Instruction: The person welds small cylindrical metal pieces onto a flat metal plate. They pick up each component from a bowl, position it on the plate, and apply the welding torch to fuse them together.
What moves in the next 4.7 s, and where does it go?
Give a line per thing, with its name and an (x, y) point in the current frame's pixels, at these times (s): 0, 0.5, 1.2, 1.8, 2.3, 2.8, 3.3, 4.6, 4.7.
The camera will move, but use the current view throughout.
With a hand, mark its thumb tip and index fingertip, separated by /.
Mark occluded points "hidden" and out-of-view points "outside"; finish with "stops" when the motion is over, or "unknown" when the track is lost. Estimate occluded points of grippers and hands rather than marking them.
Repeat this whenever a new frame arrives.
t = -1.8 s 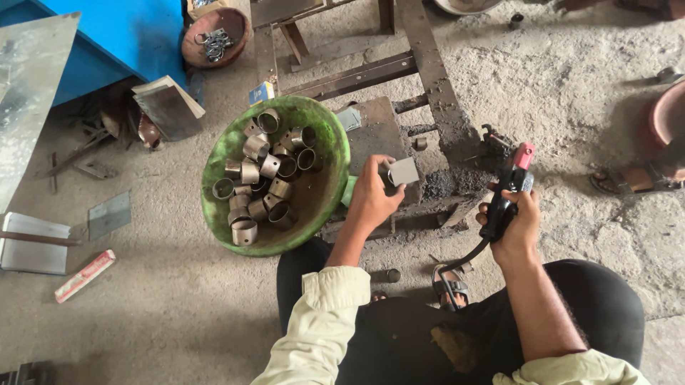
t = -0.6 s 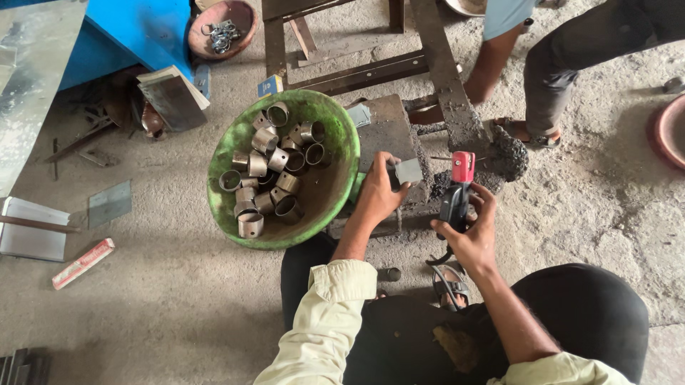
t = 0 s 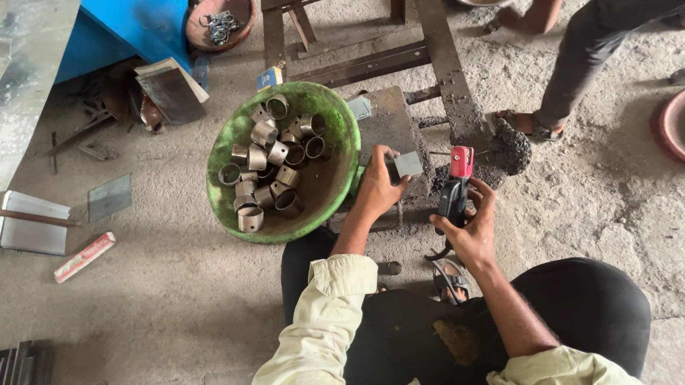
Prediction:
red and black welding electrode holder: (456, 189) (454, 190) (448, 189) (448, 189) (445, 191) (445, 190) (462, 185) (408, 212) (407, 212)
left hand: (408, 177)/(391, 155) (409, 177)/(394, 153) (406, 181)/(406, 170) (404, 179)/(408, 168) (405, 180)/(410, 164) (404, 180)/(407, 168) (403, 180)/(407, 169) (324, 171)/(317, 159) (326, 170)/(319, 158)
right hand: (433, 219)/(472, 181) (432, 220)/(471, 182) (421, 223)/(463, 181) (418, 221)/(463, 180) (418, 222)/(457, 181) (419, 222)/(457, 179) (436, 215)/(478, 181) (411, 231)/(404, 200) (407, 237)/(406, 203)

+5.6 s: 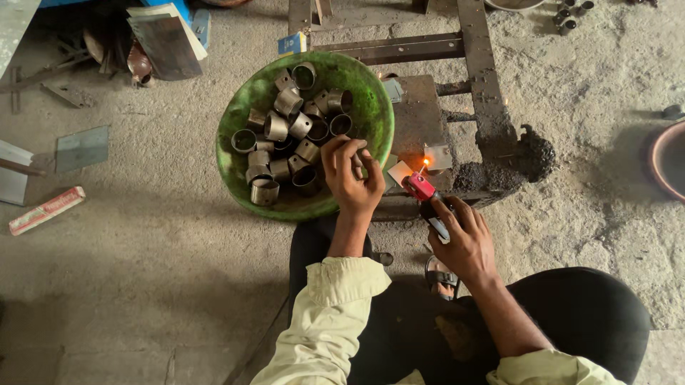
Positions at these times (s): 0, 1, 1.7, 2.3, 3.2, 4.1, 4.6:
red and black welding electrode holder: (433, 209) (429, 210) (433, 207) (466, 210) (562, 212) (570, 210) (569, 209)
short metal cylinder: hidden hidden hidden hidden (319, 106) (452, 158) (446, 181)
left hand: (363, 152)/(362, 142) (365, 152)/(366, 140) (372, 153)/(373, 141) (335, 151)/(331, 130) (324, 115)/(320, 107) (435, 162)/(446, 161) (429, 171)/(436, 165)
right hand: (433, 229)/(436, 197) (430, 230)/(432, 200) (434, 229)/(437, 198) (454, 233)/(477, 201) (572, 207)/(555, 204) (576, 207)/(564, 205) (574, 205)/(562, 205)

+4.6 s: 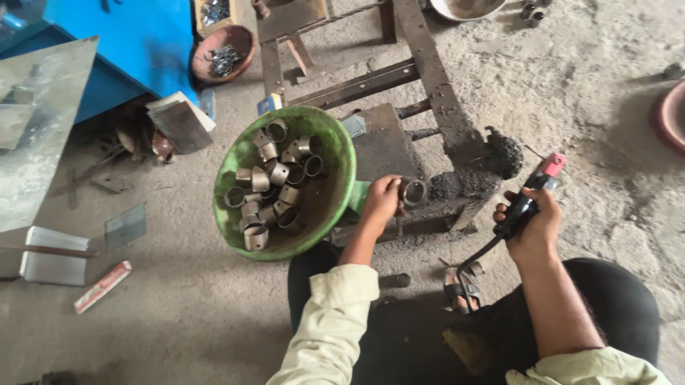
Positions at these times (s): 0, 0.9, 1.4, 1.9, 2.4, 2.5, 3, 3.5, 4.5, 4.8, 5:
red and black welding electrode holder: (530, 196) (526, 196) (511, 195) (494, 198) (473, 195) (470, 195) (463, 193) (441, 195) (429, 197) stops
short metal cylinder: (413, 192) (395, 179) (382, 182) (382, 186) (381, 181) (380, 183) (384, 183) (383, 184) (392, 189) (391, 188) hidden
small square metal plate: hidden (382, 187) (392, 173) stops
left hand: (394, 186)/(401, 180) (383, 204)/(372, 180) (395, 186)/(375, 160) (398, 188)/(377, 165) (398, 186)/(377, 166) (398, 187)/(378, 167) (401, 187)/(380, 168) (403, 185)/(384, 171) (387, 198)/(390, 180) stops
right hand: (531, 191)/(525, 192) (526, 193)/(520, 192) (510, 192)/(505, 192) (490, 197)/(491, 194) (461, 205)/(470, 191) (459, 206)/(469, 191) (449, 211)/(462, 185) (419, 223)/(459, 180) (405, 230)/(437, 186) stops

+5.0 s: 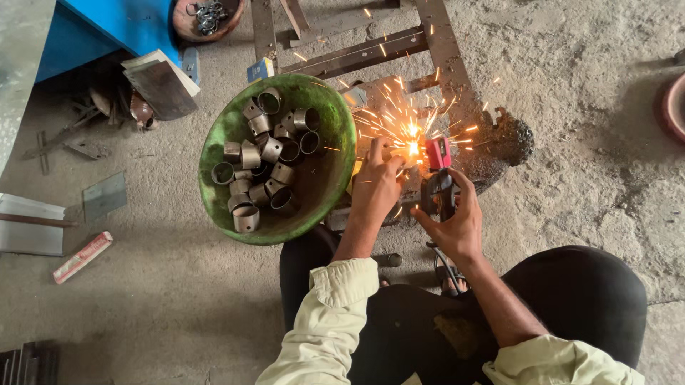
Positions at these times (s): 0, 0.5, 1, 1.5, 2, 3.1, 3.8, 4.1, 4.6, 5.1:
red and black welding electrode holder: (440, 181) (440, 183) (442, 181) (441, 183) hidden (443, 182) (398, 208) (398, 209) (398, 207) (407, 207)
left hand: (397, 178)/(401, 165) (398, 178)/(403, 161) (399, 177)/(402, 165) (398, 179)/(403, 164) (403, 177)/(407, 167) (386, 172)/(392, 151) (325, 160)/(325, 148) (330, 158)/(330, 146) stops
right hand: (414, 214)/(454, 171) (416, 215)/(429, 200) (416, 213)/(455, 170) (416, 215)/(451, 170) (420, 213)/(451, 174) (429, 217)/(458, 178) (405, 232)/(391, 200) (401, 228)/(390, 201) (407, 230)/(392, 199) (414, 231)/(398, 203)

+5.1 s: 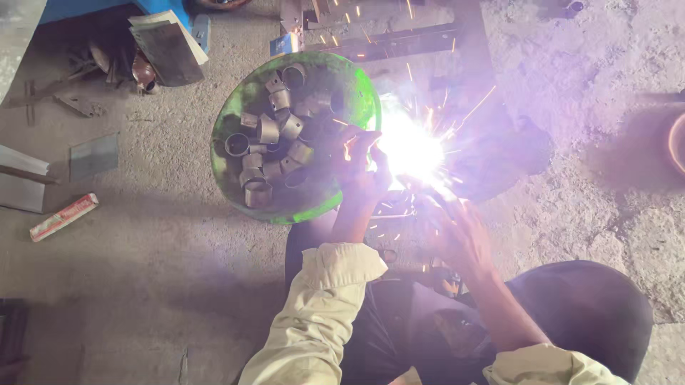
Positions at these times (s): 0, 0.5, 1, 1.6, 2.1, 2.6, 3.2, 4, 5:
red and black welding electrode holder: (432, 205) (420, 211) (576, 192) (587, 196) (585, 198) (578, 193) (552, 179) (554, 189) (544, 191)
short metal cylinder: hidden hidden (269, 151) (366, 140) (403, 174) (445, 158) (448, 171) hidden (430, 177)
left hand: (372, 146)/(376, 133) (364, 141)/(364, 122) (274, 154)/(265, 139) (363, 148)/(357, 142) (398, 180)/(401, 175) (438, 169)/(448, 165) (428, 181)/(434, 166) (454, 186)/(457, 146) (441, 183)/(421, 143)
right hand: (435, 230)/(424, 200) (425, 231)/(416, 204) (582, 206)/(577, 180) (613, 206)/(579, 193) (614, 204)/(576, 195) (613, 199)/(571, 186) (575, 188)/(535, 176) (579, 195)/(543, 183) (566, 196)/(533, 189)

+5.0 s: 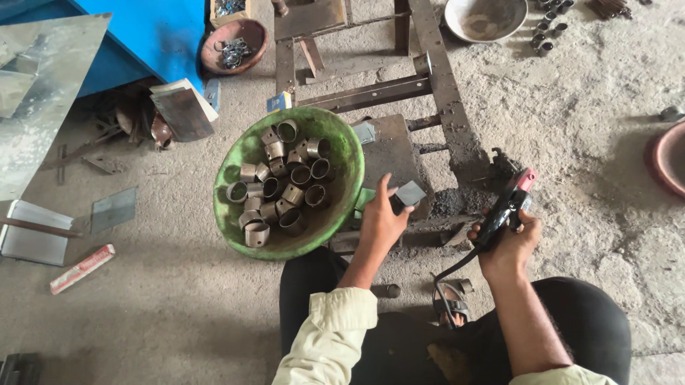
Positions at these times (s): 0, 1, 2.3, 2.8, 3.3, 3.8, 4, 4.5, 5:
red and black welding electrode holder: (506, 209) (461, 199) (441, 201) (437, 202) (438, 201) (437, 203) (437, 202) (441, 200) (424, 208)
short metal cylinder: (399, 203) (394, 185) (402, 189) (405, 188) hidden hidden hidden hidden hidden
small square metal plate: (410, 194) (406, 178) (409, 177) (408, 176) (410, 176) (410, 175) (411, 175) (412, 175) (405, 176)
left hand: (411, 208)/(388, 173) (406, 190)/(392, 160) (396, 190)/(399, 174) (391, 186)/(401, 173) (392, 187)/(401, 175) (396, 189)/(401, 173) (398, 191)/(402, 176) (397, 190)/(402, 171) (372, 175)/(371, 160)
right hand: (525, 212)/(496, 208) (451, 218)/(470, 194) (420, 229)/(455, 196) (417, 231)/(450, 197) (417, 231)/(452, 197) (418, 230)/(445, 201) (419, 231)/(442, 202) (421, 223)/(454, 194) (415, 237)/(435, 203)

